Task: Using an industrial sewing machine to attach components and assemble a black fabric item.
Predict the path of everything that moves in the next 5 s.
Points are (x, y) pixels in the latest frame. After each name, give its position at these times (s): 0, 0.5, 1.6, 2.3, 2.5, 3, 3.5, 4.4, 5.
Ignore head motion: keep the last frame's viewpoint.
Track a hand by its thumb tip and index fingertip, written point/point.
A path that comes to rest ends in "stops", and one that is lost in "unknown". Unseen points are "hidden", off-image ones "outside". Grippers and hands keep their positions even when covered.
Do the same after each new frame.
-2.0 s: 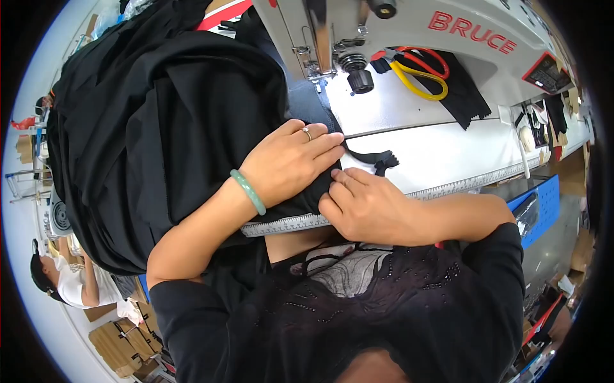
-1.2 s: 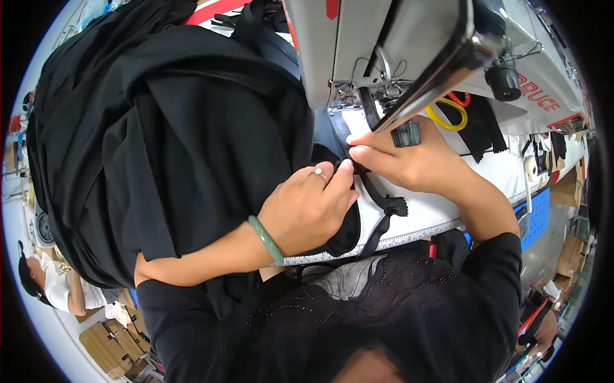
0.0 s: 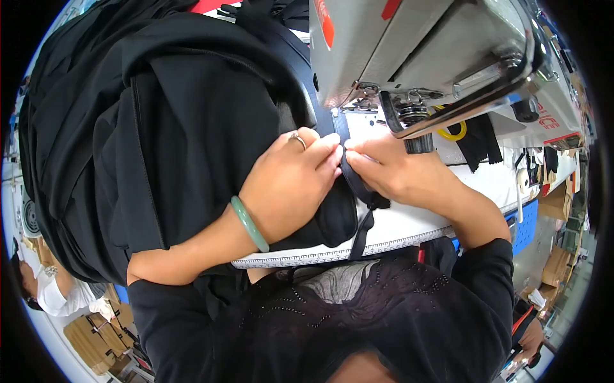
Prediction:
black garment with zipper: (211, 153) (197, 130) (208, 138) (208, 144) (207, 135) (191, 117) (191, 118) (113, 208) (112, 353)
left hand: (331, 175)/(339, 152) (311, 142)/(311, 128) (332, 192)/(338, 163) (331, 185)/(342, 153) (327, 175)/(338, 155) (322, 132)/(317, 124) (329, 134)/(325, 123) (66, 290)/(61, 276) unknown
right hand: (369, 173)/(358, 159) (357, 152)/(352, 146) (374, 165)/(359, 155) (371, 175)/(371, 169) (370, 178)/(368, 169) (347, 135)/(367, 133) (362, 133)/(357, 126) (236, 132)/(215, 56) outside/(138, 374)

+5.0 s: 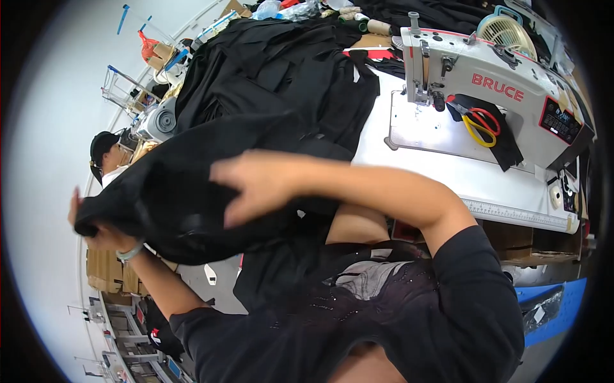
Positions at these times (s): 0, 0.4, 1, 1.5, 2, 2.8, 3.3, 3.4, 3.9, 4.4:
black garment with zipper: (197, 191) (187, 264) (286, 223) (346, 218) (425, 244) (439, 239) (341, 137) (343, 151) (357, 163) (358, 169)
left hand: (81, 207)/(76, 195) (56, 217)/(55, 205) (160, 188)/(163, 169) (256, 233)/(260, 223) (345, 286)/(349, 240) (284, 230)/(299, 214) outside (341, 50)/(335, 43) (379, 97)/(369, 101) (365, 106)/(359, 111)
right hand: (239, 235)/(219, 195) (230, 279)/(226, 256) (399, 236)/(413, 224) (422, 248)/(425, 239) (501, 232)/(504, 209) (561, 224)/(563, 199) (384, 146)/(402, 128) (370, 161)/(388, 145) (336, 227)/(342, 208) (369, 169)/(380, 156)

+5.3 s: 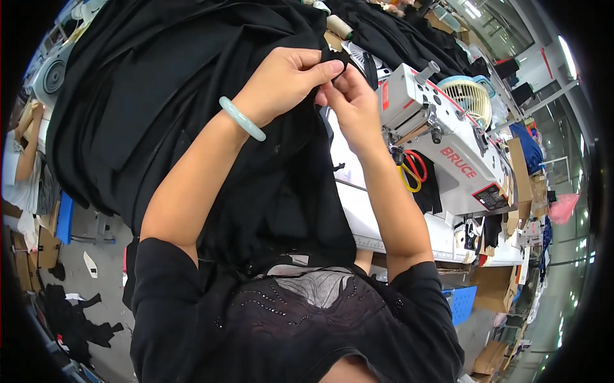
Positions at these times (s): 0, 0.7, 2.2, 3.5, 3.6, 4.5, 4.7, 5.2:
black garment with zipper: (273, 172) (280, 174) (255, 188) (292, 168) (293, 174) (267, 196) (272, 201) (275, 206)
white tailor's chalk: hidden hidden hidden (446, 216) (448, 216) (336, 169) (293, 140) (287, 153)
left hand: (338, 63)/(336, 81) (335, 54)/(344, 66) (290, 38)/(296, 46) (263, 137)/(259, 133) (267, 141)/(260, 145) (272, 168)/(271, 170) (278, 169)/(275, 173) (276, 171)/(277, 174)
right hand: (326, 85)/(333, 60) (341, 115)/(339, 106) (277, 163)/(275, 156) (444, 215)/(453, 215) (446, 214)/(453, 212) (338, 177)/(345, 167) (302, 147)/(305, 145) (291, 163)/(296, 156)

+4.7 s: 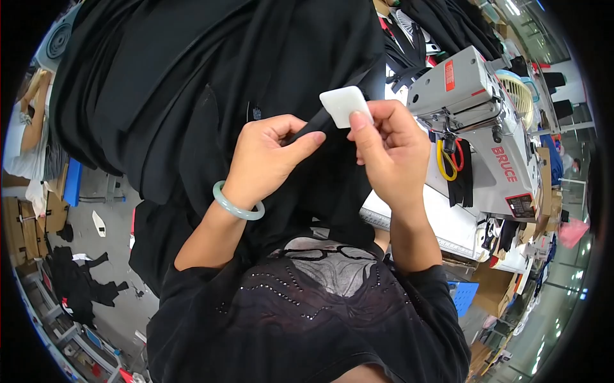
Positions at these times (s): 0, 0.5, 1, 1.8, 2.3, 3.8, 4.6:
black garment with zipper: (307, 172) (310, 178) (309, 179) (303, 171) (287, 163) (307, 134) (324, 134)
white tailor's chalk: (345, 105) (333, 119) (328, 122) (408, 159) (470, 215) (459, 210) (464, 211)
left hand: (318, 136)/(313, 140) (316, 138)/(315, 141) (315, 136)/(318, 137) (301, 144)/(304, 128) (222, 189)/(228, 174) (291, 111)/(290, 117) (300, 142)/(282, 148)
right hand: (356, 116)/(358, 114) (339, 132)/(345, 124) (334, 136)/(341, 127) (405, 170)/(412, 168) (470, 214)/(472, 216) (458, 208)/(463, 208) (460, 213)/(467, 209)

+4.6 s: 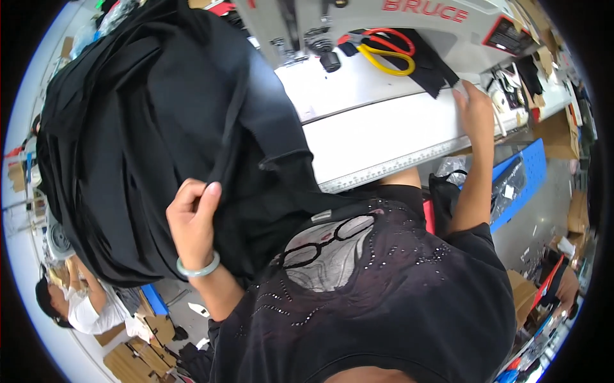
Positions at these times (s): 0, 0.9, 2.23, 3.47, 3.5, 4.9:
black garment with zipper: (235, 158) (235, 172) (226, 176) (209, 207) (208, 210) (214, 172)
white tailor's chalk: (460, 89) (362, 141) (271, 137) (462, 94) stops
left hand: (220, 185)/(214, 198) (231, 185)/(232, 179) (230, 191)/(230, 181) (259, 271)/(248, 248) (259, 274)/(246, 250) (215, 102)/(234, 87)
right hand: (460, 92)/(466, 82) (356, 145)/(357, 134) (282, 154)/(282, 134) (271, 271)/(272, 262) (271, 270)/(271, 263) (278, 170)/(280, 157)

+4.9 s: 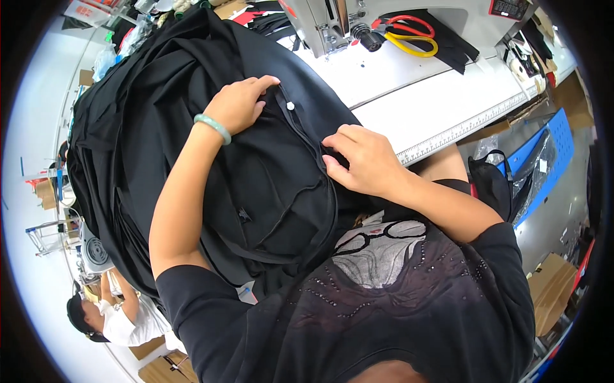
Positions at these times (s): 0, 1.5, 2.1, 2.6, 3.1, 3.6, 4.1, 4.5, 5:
black garment with zipper: (264, 168) (254, 177) (254, 180) (269, 163) (263, 159) (262, 170) (269, 167) (273, 168) (269, 160)
left hand: (257, 102)/(273, 86) (256, 92)/(262, 94) (269, 79)/(274, 79) (294, 80)/(281, 79) (273, 72)/(273, 69) (299, 110)/(305, 103) (326, 106)/(313, 103) (320, 99)/(302, 90) (317, 106)/(315, 92)
right hand: (330, 159)/(331, 144) (379, 216)/(374, 211) (347, 222)/(332, 225) (372, 139)/(355, 131) (329, 138)/(319, 107) (327, 132)/(323, 129) (358, 154)/(345, 133) (347, 116)/(342, 106) (350, 113)/(343, 103)

